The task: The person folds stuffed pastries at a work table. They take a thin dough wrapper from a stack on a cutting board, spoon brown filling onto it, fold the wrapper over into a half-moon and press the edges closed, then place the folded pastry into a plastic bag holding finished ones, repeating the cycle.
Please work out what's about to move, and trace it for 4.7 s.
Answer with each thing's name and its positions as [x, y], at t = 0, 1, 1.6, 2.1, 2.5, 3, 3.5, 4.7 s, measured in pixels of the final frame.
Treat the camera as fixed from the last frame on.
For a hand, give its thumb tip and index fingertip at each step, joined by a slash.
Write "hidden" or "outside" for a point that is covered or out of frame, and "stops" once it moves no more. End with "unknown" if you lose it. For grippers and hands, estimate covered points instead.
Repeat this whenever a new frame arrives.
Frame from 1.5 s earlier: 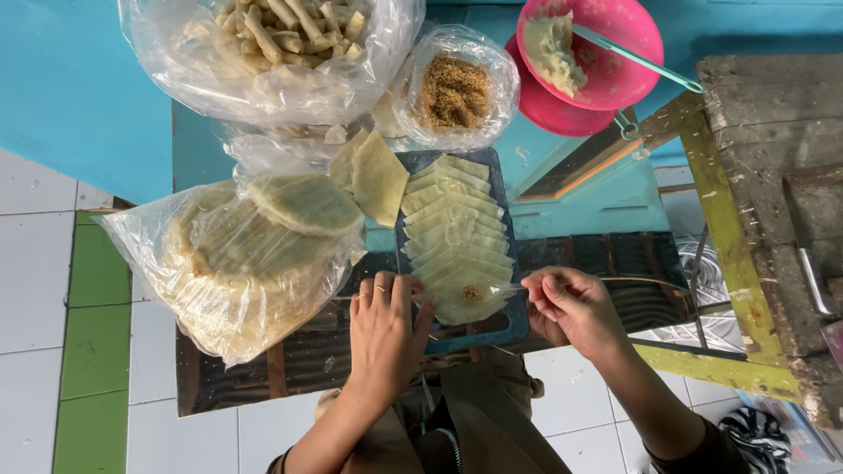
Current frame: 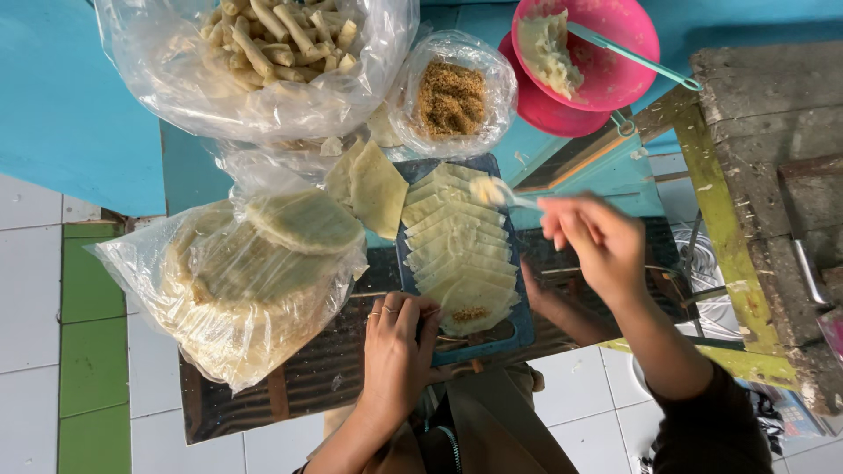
clear plastic spoon: [507, 198] [461, 133] stops
thin dough wrapper: [469, 307] [461, 301] [452, 288] [452, 288] [451, 303] [458, 313] [458, 315] [454, 286]
left hand: [438, 318]/[430, 308] [431, 322]/[425, 308] [441, 322]/[435, 286] [438, 308]/[444, 297] [448, 313]/[440, 301] [449, 322]/[449, 310] [450, 322]/[450, 313] [448, 286]/[442, 270]
right hand: [566, 218]/[550, 208] [497, 300]/[508, 295] [472, 295]/[481, 281] [461, 320]/[457, 293] [463, 309]/[460, 295] [468, 315]/[471, 308] [469, 318]/[470, 310] [476, 306]/[460, 281]

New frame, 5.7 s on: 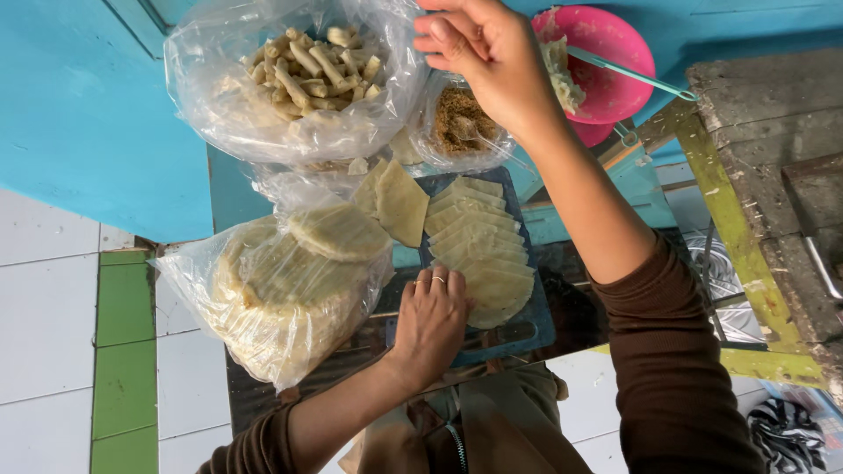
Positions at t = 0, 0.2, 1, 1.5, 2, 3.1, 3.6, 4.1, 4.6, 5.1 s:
clear plastic spoon: [489, 142] [489, 142] [499, 132] [502, 125] [518, 279] [515, 309] [501, 124] [496, 120] stops
left hand: [469, 300]/[455, 288] [468, 300]/[455, 287] [470, 299]/[456, 292] [474, 306]/[461, 284] [473, 324]/[464, 286] [484, 333]/[464, 282] [464, 317]/[465, 278] [477, 317]/[464, 273] stops
right hand: [441, 31]/[427, 8] [486, 130]/[492, 115] [511, 144]/[509, 129] [523, 138]/[520, 127] [560, 298]/[549, 285] [561, 326]/[550, 315] [522, 145]/[521, 131] [513, 129]/[511, 119] [510, 124]/[508, 111] [512, 127]/[508, 118]

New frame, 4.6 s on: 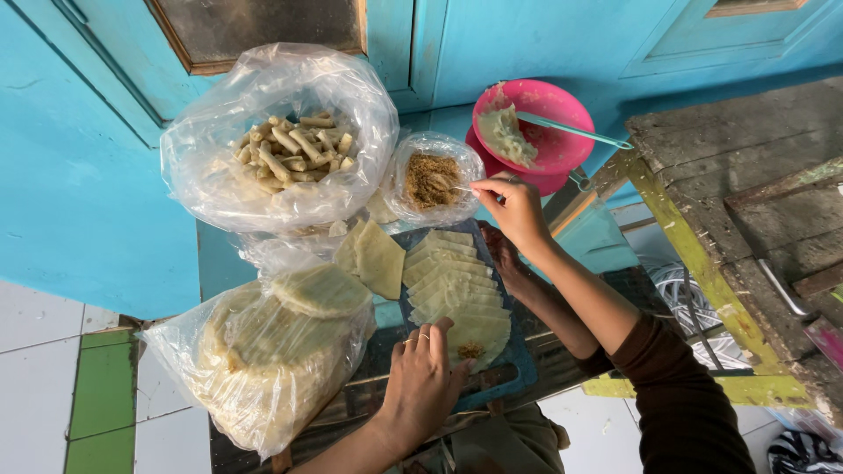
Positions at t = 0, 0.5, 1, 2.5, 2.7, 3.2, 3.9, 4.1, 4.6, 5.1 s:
clear plastic spoon: [461, 188] [459, 186] [494, 300] [500, 348] [504, 256] [453, 196] stops
thin dough wrapper: [476, 341] [476, 341] [476, 341] [476, 341] [476, 341] [474, 341] [471, 339] [469, 339] [466, 339] [459, 334]
left hand: [469, 366]/[449, 323] [469, 368]/[446, 323] [471, 383]/[447, 334] [469, 381]/[447, 337] [453, 371]/[449, 334] [461, 372]/[454, 337] [448, 380]/[459, 355] [453, 428]/[463, 356] [459, 412]/[448, 367] [455, 358]/[444, 350]
right hand: [473, 189]/[469, 179] [476, 191]/[471, 183] [533, 308]/[522, 301] [542, 342]/[531, 340] [540, 263]/[532, 259] [500, 312]/[509, 301] [488, 358]/[494, 336] [486, 365]/[487, 345] [471, 382]/[472, 357] [472, 357]/[478, 340]

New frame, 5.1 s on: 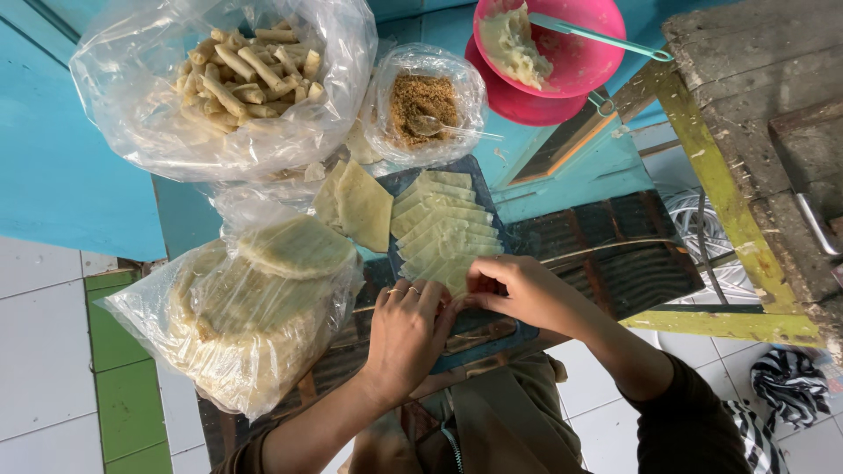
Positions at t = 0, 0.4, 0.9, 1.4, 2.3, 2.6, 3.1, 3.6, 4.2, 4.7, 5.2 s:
thin dough wrapper: [457, 288] [461, 293] [457, 290] [459, 292] [460, 294] [458, 296] [459, 282] [458, 281] [455, 269] [526, 189] [251, 60]
left hand: [453, 306]/[442, 298] [460, 361]/[454, 306] [458, 313]/[447, 294] [458, 309]/[447, 298] [450, 301]/[448, 294] [450, 306]/[449, 297] [451, 284]/[438, 280] [453, 284]/[442, 280] [455, 289]/[434, 266] [453, 284]/[439, 270] [457, 278]/[451, 272]
right hand: [472, 303]/[478, 286] [479, 307]/[474, 295] [478, 299]/[470, 289] [483, 292]/[475, 287] [471, 298]/[479, 286] [475, 303]/[469, 293] [467, 284]/[471, 273] [477, 278]/[471, 268] [497, 278]/[466, 257] [546, 201]/[566, 181] [414, 94]/[411, 76]

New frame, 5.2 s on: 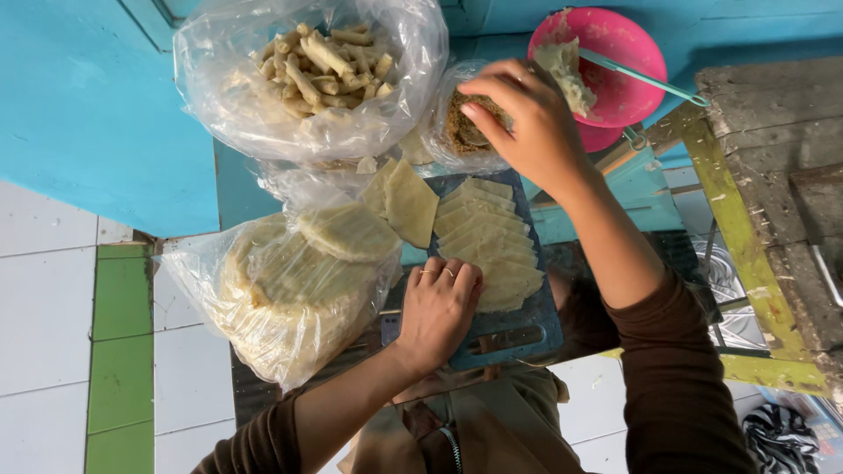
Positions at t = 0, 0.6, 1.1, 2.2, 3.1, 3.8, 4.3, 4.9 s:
clear plastic spoon: [501, 139] [507, 135] [499, 141] [517, 202] [514, 296] [525, 290] [519, 296] [501, 141]
left hand: [479, 287]/[474, 281] [474, 295]/[469, 276] [472, 298]/[470, 275] [484, 311]/[468, 269] [496, 310]/[465, 268] [496, 313]/[466, 269] [484, 311]/[471, 271] [466, 299]/[472, 270]
right hand: [467, 108]/[469, 91] [525, 143]/[525, 132] [515, 144]/[512, 136] [557, 212]/[551, 201] [550, 309]/[545, 301] [556, 304]/[556, 292] [553, 305]/[546, 295] [520, 146]/[520, 137]

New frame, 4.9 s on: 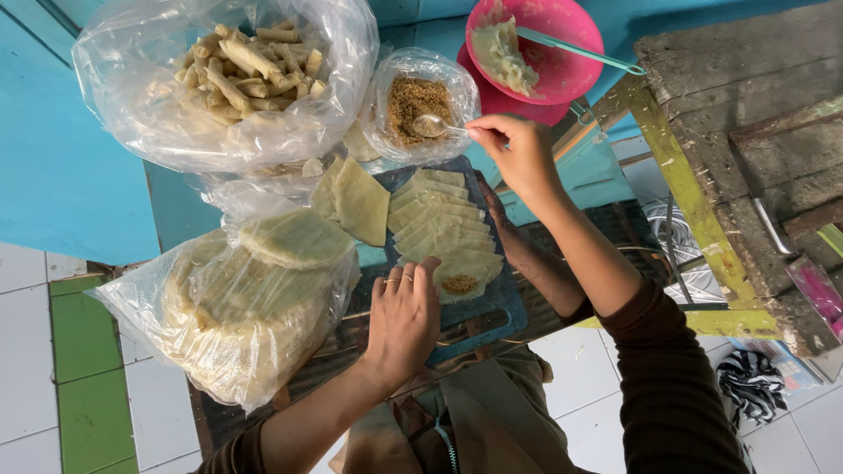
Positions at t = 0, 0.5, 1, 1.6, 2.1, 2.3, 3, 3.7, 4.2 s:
thin dough wrapper: [464, 276] [461, 279] [463, 279] [455, 275] [449, 277] stops
left hand: [432, 290]/[435, 261] [454, 311]/[441, 269] [441, 318]/[446, 285] [440, 316]/[446, 286] [431, 289]/[434, 277] [428, 290]/[435, 277] [437, 290]/[430, 289] [443, 293]/[433, 285] [430, 299]/[434, 282]
right hand: [469, 131]/[468, 122] [493, 276]/[505, 255] [485, 275]/[494, 255] [472, 284]/[476, 261] [473, 313]/[454, 286] [470, 312]/[451, 286] [463, 304]/[455, 289] [462, 280]/[455, 271] [463, 278]/[456, 269]

